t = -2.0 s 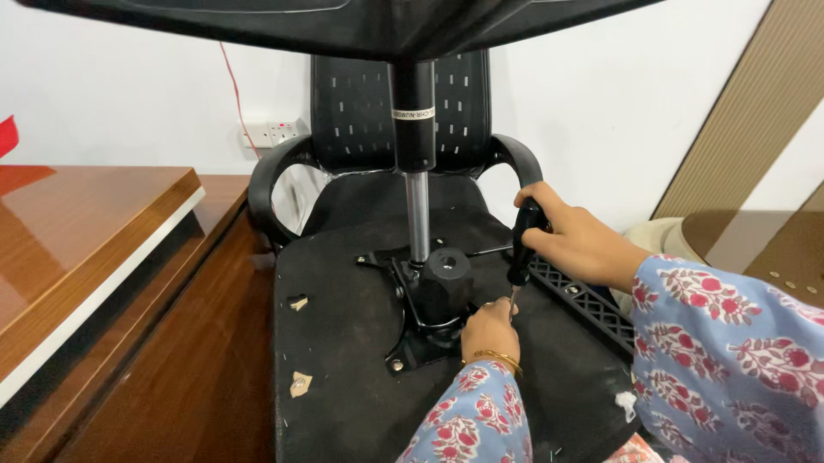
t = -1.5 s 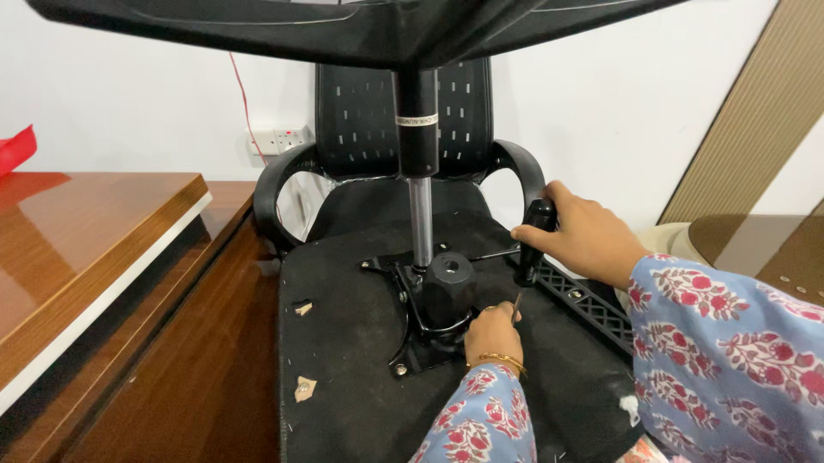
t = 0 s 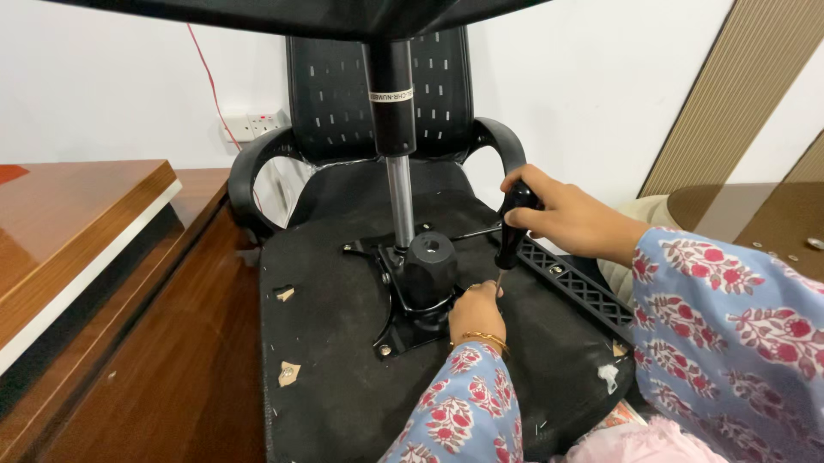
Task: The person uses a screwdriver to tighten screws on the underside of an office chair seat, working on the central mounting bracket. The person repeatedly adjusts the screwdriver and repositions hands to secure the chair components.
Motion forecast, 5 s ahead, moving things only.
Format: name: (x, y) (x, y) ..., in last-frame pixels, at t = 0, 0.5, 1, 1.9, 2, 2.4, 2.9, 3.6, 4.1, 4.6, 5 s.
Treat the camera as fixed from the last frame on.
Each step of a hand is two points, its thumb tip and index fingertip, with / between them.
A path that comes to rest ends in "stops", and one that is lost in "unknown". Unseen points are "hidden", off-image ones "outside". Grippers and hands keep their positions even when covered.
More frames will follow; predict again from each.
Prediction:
black-handled screwdriver: (510, 237) (507, 240) (514, 236) (510, 239) (508, 239) (507, 237) (507, 241) (525, 247) (539, 247) (533, 244) (524, 241)
right hand: (508, 218)/(508, 198) (514, 225)/(494, 196) (510, 207)/(515, 172) (516, 215)/(514, 185) (515, 213)/(507, 185) (500, 209)/(525, 195) (519, 211)/(504, 186) (515, 213)/(533, 198) (551, 210)/(566, 199) (542, 212)/(549, 192) (517, 216)/(548, 193)

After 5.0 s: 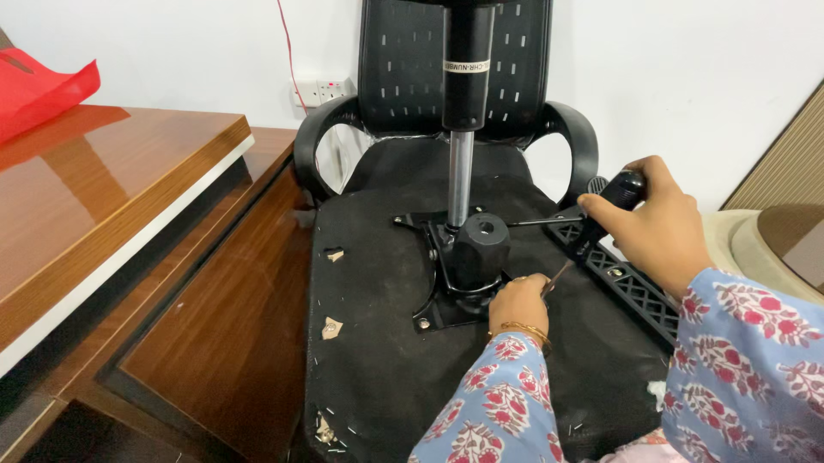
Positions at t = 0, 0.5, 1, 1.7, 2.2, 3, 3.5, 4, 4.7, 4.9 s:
black-handled screwdriver: (591, 231) (586, 230) (585, 230) (611, 238) (632, 253) (485, 258) (455, 255) (423, 252) (428, 244) (426, 240)
left hand: (539, 293)/(547, 286) (539, 291)/(549, 287) (537, 294)/(548, 283) (536, 305)/(550, 290) (528, 307)/(540, 292) (434, 326)/(430, 294) (432, 318)/(430, 293) (436, 287)/(425, 283) (443, 273)/(422, 257) (447, 269)/(425, 258)
right hand: (588, 204)/(627, 183) (599, 201)/(610, 175) (573, 214)/(614, 190) (609, 198)/(655, 194) (651, 205)/(685, 208) (491, 229)/(516, 211) (446, 232)/(473, 205) (395, 238)/(422, 205) (414, 221)/(418, 179) (418, 222)/(434, 189)

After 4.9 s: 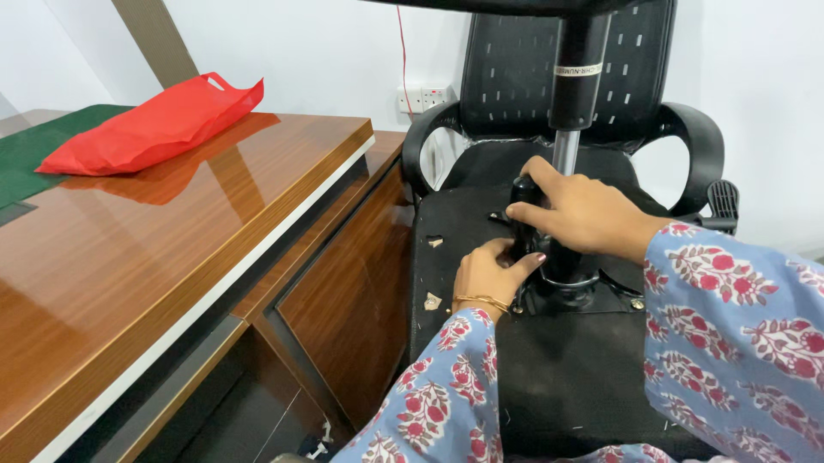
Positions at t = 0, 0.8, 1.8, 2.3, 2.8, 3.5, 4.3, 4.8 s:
black-handled screwdriver: (523, 229) (530, 231) (525, 233) (531, 231) (532, 232) (542, 235) (645, 309) (617, 321)
left hand: (540, 258)/(517, 249) (543, 260)/(516, 247) (533, 266)/(512, 246) (544, 270)/(523, 243) (547, 268)/(524, 248) (550, 271)/(522, 247) (545, 312)/(528, 295) (523, 310)/(516, 295)
right hand: (517, 211)/(532, 184) (513, 208)/(546, 188) (516, 218)/(537, 193) (526, 219)/(539, 186) (525, 220)/(535, 189) (532, 217)/(555, 191) (697, 267)/(684, 284) (676, 284)/(665, 300)

